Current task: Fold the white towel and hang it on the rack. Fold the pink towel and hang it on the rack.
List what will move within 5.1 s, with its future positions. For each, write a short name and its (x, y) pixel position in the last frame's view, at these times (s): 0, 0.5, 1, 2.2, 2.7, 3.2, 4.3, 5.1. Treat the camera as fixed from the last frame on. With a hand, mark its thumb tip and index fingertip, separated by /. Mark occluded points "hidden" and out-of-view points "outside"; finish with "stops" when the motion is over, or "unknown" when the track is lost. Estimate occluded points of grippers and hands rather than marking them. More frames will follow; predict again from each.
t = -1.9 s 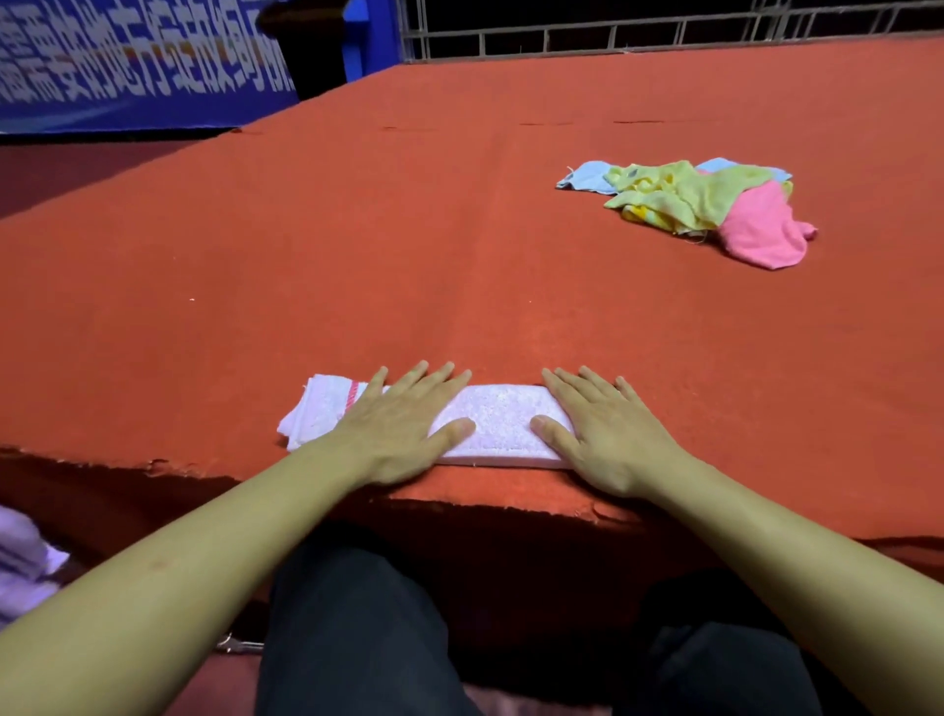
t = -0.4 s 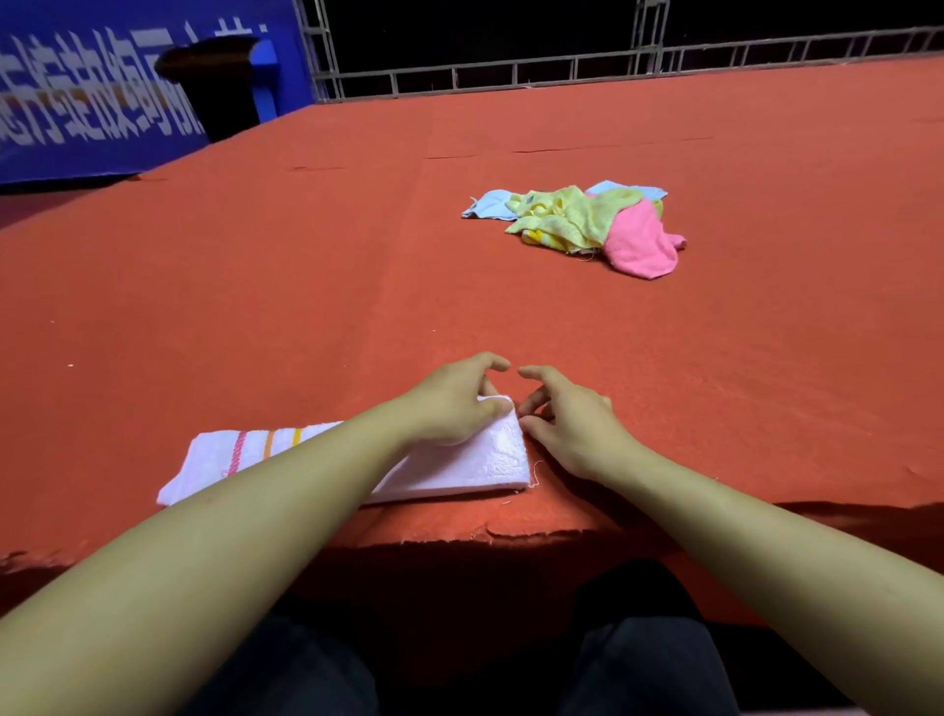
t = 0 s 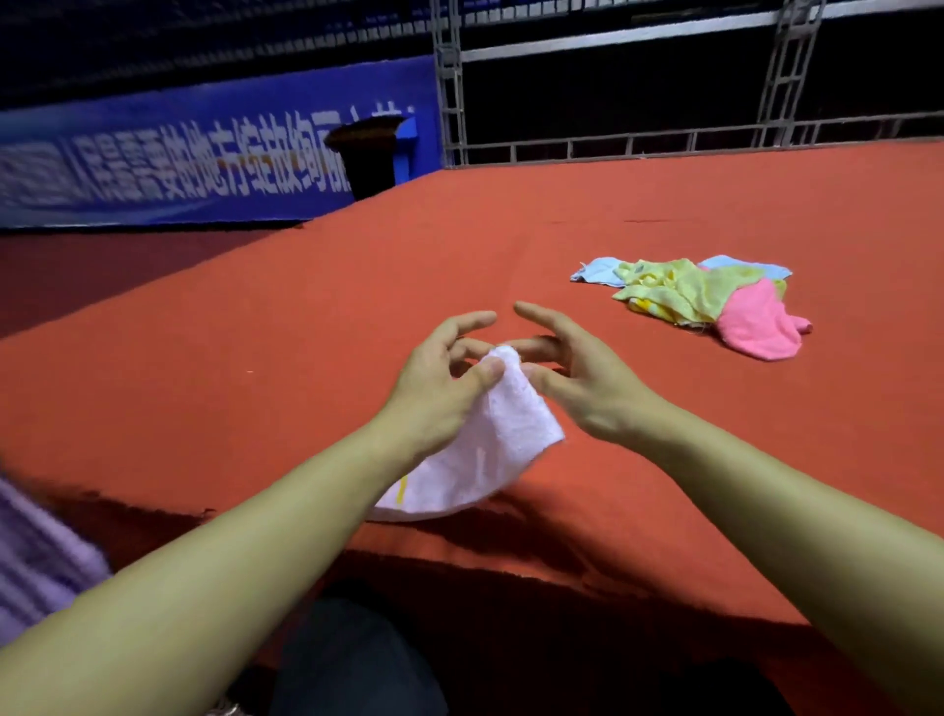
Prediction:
white towel with stripes: (475, 450) (24, 577) hidden hidden hidden hidden hidden hidden
pink towel: (760, 320) (760, 320) (760, 320) (760, 320) (760, 320) (760, 320) (752, 316) (668, 342)
left hand: (503, 363)/(499, 316) outside unknown
right hand: (516, 370)/(514, 307) outside unknown

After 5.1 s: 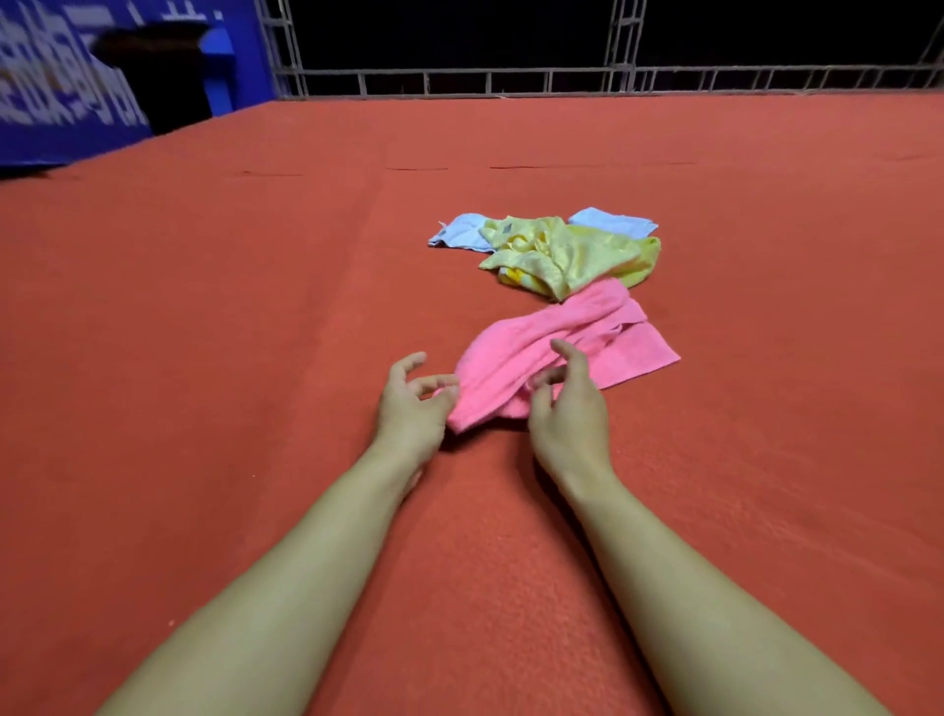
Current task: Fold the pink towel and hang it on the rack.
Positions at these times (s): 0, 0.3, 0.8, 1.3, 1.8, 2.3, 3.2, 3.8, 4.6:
pink towel: (546, 343) (455, 394) (433, 395) (408, 404) (407, 414) (333, 411) (267, 444) (232, 447) (206, 437)
left hand: (455, 392)/(426, 358) (320, 423)/(284, 384) (392, 454)/(363, 381) (285, 389)/(279, 361) (243, 395)/(234, 381) (233, 397)/(164, 350) (235, 394)/(129, 370) (112, 388)/(136, 374) outside
right hand: (546, 391)/(552, 344) (513, 415)/(502, 353) (474, 399)/(462, 356) (450, 416)/(450, 352) (499, 375)/(501, 322) (198, 387)/(164, 317) (206, 325)/(193, 304) (195, 385)/(180, 344) (263, 317)/(269, 272)

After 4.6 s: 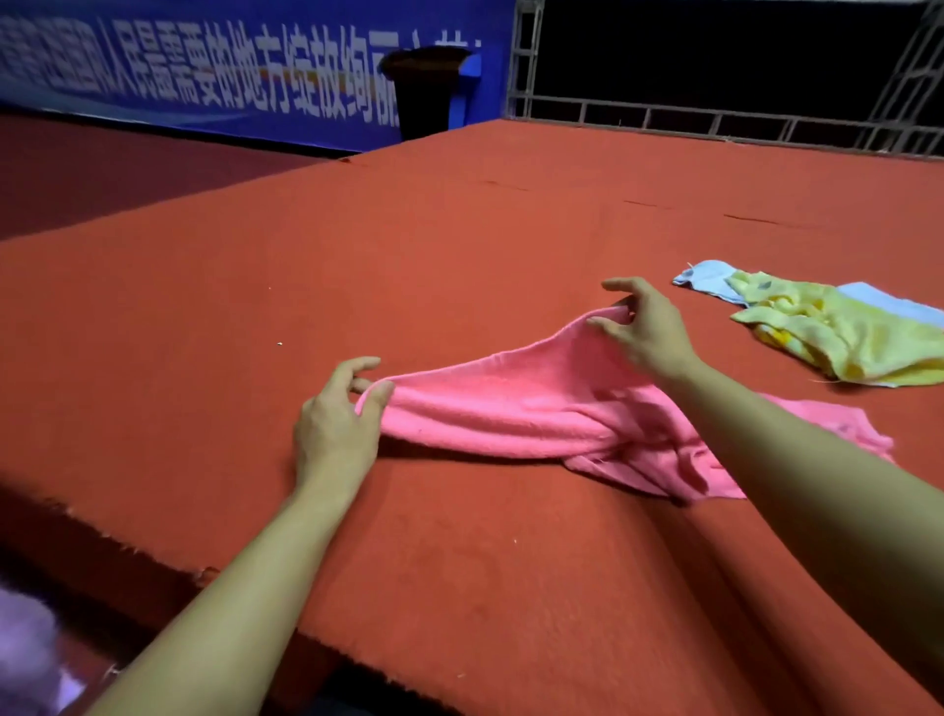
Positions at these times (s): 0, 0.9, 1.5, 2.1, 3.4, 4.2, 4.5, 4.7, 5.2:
pink towel: (612, 413) (553, 406) (639, 424) (647, 440) (601, 419) (634, 462) (628, 460) (615, 410) (660, 451)
left hand: (387, 383)/(378, 360) (354, 398)/(333, 380) (624, 449)/(631, 409) (633, 464)/(647, 439) (811, 442)/(822, 405) (734, 360)/(734, 337) (719, 346)/(727, 322) (817, 412)/(832, 381) outside
right hand: (592, 321)/(604, 285) (498, 334)/(499, 298) (686, 503)/(684, 443) (764, 472)/(750, 424) (876, 433)/(851, 389) (883, 437)/(925, 405) (898, 433)/(920, 405) (871, 439)/(885, 414) outside

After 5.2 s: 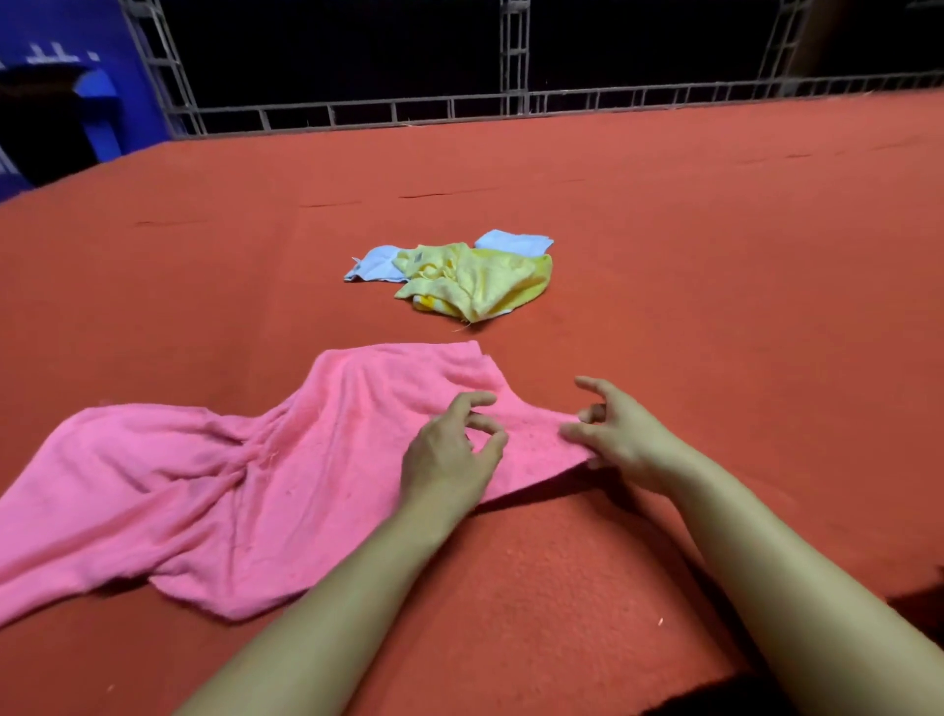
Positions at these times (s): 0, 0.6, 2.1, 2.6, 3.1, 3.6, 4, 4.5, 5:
pink towel: (280, 480) (312, 476) (323, 479) (320, 486) (303, 485) (276, 494) (265, 500) (247, 536) (256, 522)
left hand: (503, 436)/(498, 401) (557, 491)/(554, 445) (587, 495)/(588, 444) (558, 483)/(565, 446) (532, 502)/(541, 467) (223, 549)/(233, 499) (73, 604)/(87, 559) (122, 699)/(138, 627) (130, 663)/(175, 561)
right hand: (559, 433)/(573, 381) (532, 376)/(534, 349) (531, 347)/(537, 313) (581, 431)/(590, 405) (617, 504)/(625, 448) (342, 551)/(327, 506) (292, 607)/(251, 570) (293, 667)/(236, 620) (281, 620)/(246, 554)

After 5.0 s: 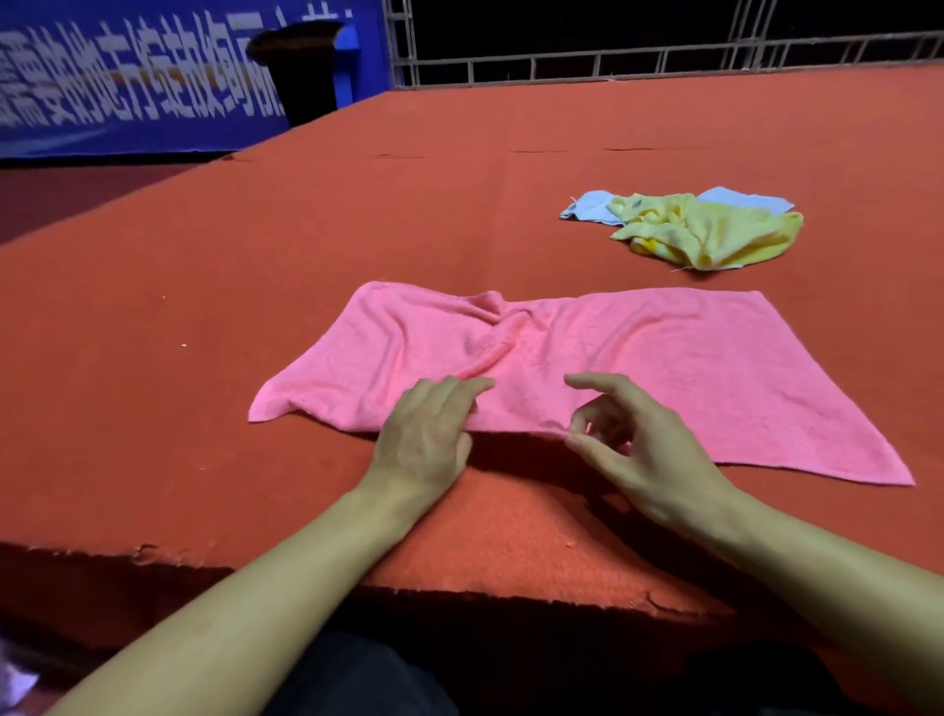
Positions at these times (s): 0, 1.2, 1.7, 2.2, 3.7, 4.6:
pink towel: (553, 366) (537, 388) (568, 352) (540, 401) (507, 388) (514, 388)
left hand: (451, 438)/(482, 381) (210, 437)/(201, 412) (312, 347)/(317, 333) (347, 310)/(348, 297) (322, 291)/(329, 292) (225, 408)/(228, 404)
right hand: (570, 440)/(562, 379) (516, 516)/(478, 480) (472, 379)/(456, 366) (496, 302)/(491, 282) (441, 301)/(435, 276) (396, 414)/(365, 365)

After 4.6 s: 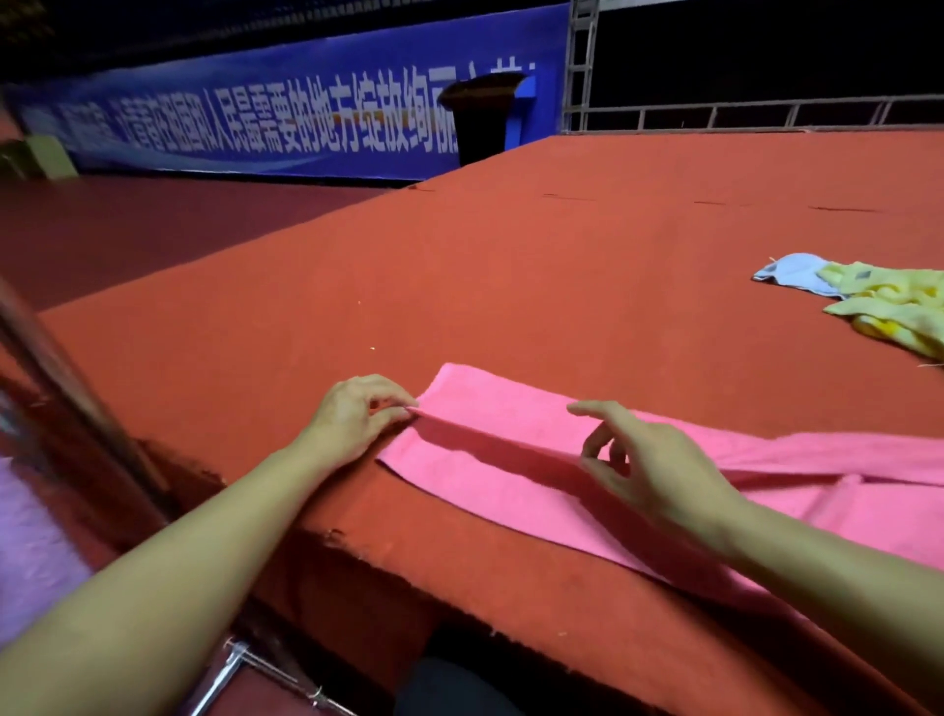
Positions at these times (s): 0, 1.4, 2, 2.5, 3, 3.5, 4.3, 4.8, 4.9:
pink towel: (723, 472) (722, 505) (749, 517) (761, 526) (702, 472) (731, 474) (812, 525) (856, 539) (861, 540)
left hand: (411, 416)/(414, 413) (373, 438)/(377, 432) (380, 449)/(380, 456) (746, 476)/(776, 464) (925, 495)/outside outside outside outside outside
right hand: (583, 467)/(563, 409) (580, 523)/(553, 467) (581, 544)/(558, 477) (919, 505)/(899, 460) outside outside outside outside outside

